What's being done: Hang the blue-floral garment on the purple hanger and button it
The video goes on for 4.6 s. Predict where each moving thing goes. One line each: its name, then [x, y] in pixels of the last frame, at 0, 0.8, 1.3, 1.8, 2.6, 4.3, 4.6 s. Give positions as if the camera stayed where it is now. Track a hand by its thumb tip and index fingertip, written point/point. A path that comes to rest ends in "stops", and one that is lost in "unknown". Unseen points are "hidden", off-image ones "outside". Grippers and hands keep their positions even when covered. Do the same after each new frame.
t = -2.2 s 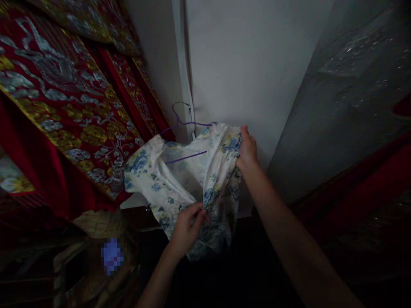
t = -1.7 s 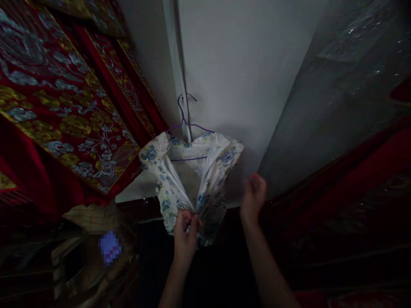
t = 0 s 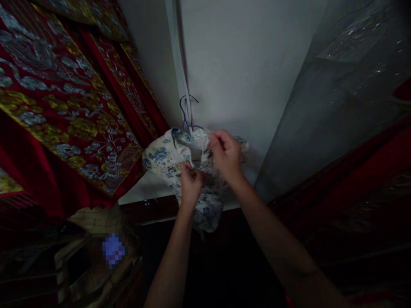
blue-floral white garment: [196, 169] [204, 198] [197, 233] [210, 251] [195, 213] [202, 179] [202, 172]
purple wire hanger: [191, 140] [191, 140] [191, 140] [191, 140] [191, 140] [194, 142] [178, 151]
right hand: [212, 134]/[209, 140] [248, 195]/[243, 192] unknown

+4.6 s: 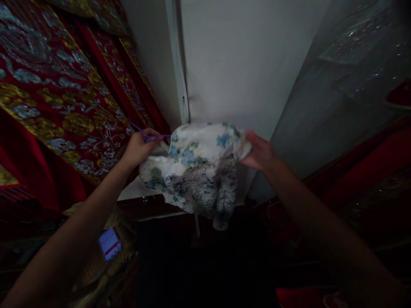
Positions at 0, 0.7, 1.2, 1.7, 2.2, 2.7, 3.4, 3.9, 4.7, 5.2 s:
blue-floral white garment: [198, 171] [151, 243] [190, 169] [187, 180] [185, 184] [201, 175] [195, 179] [190, 184] [202, 232] [189, 198]
purple wire hanger: [172, 150] [161, 200] [196, 127] [191, 143] stops
right hand: [240, 129]/[218, 141] [185, 193]/[188, 158] [218, 153]/[226, 130] [202, 186]/[206, 188] [201, 206]/[204, 218] [204, 186]/[203, 193] [199, 144]/[198, 154] [196, 193]/[195, 204] [207, 205]/[196, 213] [196, 153]/[192, 145]

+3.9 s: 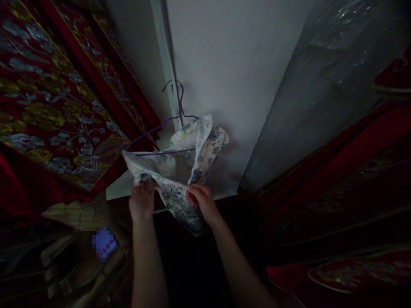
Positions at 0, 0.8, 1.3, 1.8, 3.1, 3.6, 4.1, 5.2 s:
blue-floral white garment: [183, 178] [196, 225] [182, 191] [185, 188] [203, 169] [190, 176] [202, 165] [169, 199]
purple wire hanger: [179, 133] [179, 133] [179, 133] [179, 133] [191, 130] [184, 132] [199, 111] [143, 174]
left hand: [135, 180]/[140, 184] [196, 193]/[199, 183] [161, 206]/[163, 204] [146, 171]/[149, 175] [153, 154]/[151, 157] [154, 170]/[151, 174] [146, 147]/[155, 140] [134, 166]/[134, 175]
right hand: [189, 186]/[188, 197] [200, 197]/[189, 206] [188, 146]/[183, 138] [220, 156]/[213, 156] unknown

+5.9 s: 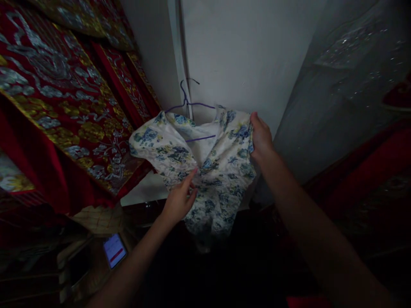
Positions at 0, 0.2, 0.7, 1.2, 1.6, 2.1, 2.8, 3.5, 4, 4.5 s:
blue-floral white garment: [204, 171] [206, 180] [206, 184] [205, 181] [201, 180] [206, 182] [212, 172] [221, 183] [196, 209] [214, 236]
purple wire hanger: [189, 121] [199, 144] stops
left hand: [196, 191]/[196, 170] [205, 195]/[205, 182] [201, 179]/[201, 186] [199, 203]/[202, 208] [203, 206]/[203, 214] [211, 200]/[198, 202] [206, 146]/[196, 147] [205, 172]/[203, 172] [161, 204]/[159, 199] unknown
right hand: [252, 111]/[242, 118] [257, 133]/[250, 138] [254, 143]/[246, 149] [253, 169]/[260, 163] [202, 216]/[202, 212] [211, 214]/[210, 217] [220, 156]/[217, 139] [291, 155]/[285, 157] [230, 199]/[229, 195] [212, 190]/[202, 207]

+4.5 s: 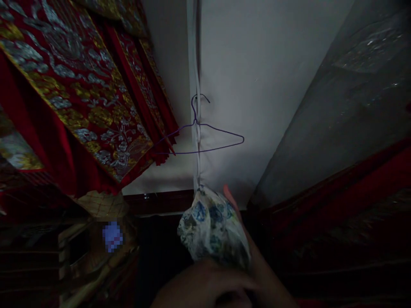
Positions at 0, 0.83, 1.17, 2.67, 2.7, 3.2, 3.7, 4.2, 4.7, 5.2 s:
blue-floral white garment: [213, 229] [191, 189] [195, 204] [199, 173] [199, 172] [202, 215] [183, 208] [192, 169] [194, 176] [190, 178]
purple wire hanger: [198, 138] [198, 138] [198, 138] [197, 128] [196, 125] [184, 178] [207, 172] [199, 131] [203, 137] [203, 137]
right hand: [214, 186]/[203, 201] [216, 154]/[211, 143] [222, 169]/[218, 166] [262, 135]/[245, 141] [264, 131]/[248, 137] [208, 183]/[205, 167] unknown

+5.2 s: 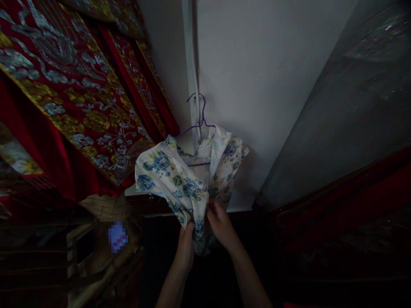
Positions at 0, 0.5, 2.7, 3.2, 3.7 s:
blue-floral white garment: [191, 181] [194, 176] [212, 220] [203, 232] [195, 202]
left hand: [195, 220]/[195, 211] [197, 220]/[188, 207] [201, 195]/[206, 198] [190, 202]/[198, 197] [170, 212]/[166, 213]
right hand: [204, 205]/[203, 206] [206, 217]/[206, 225] [215, 199]/[212, 208] [196, 215]/[203, 215] [211, 162]/[212, 167]

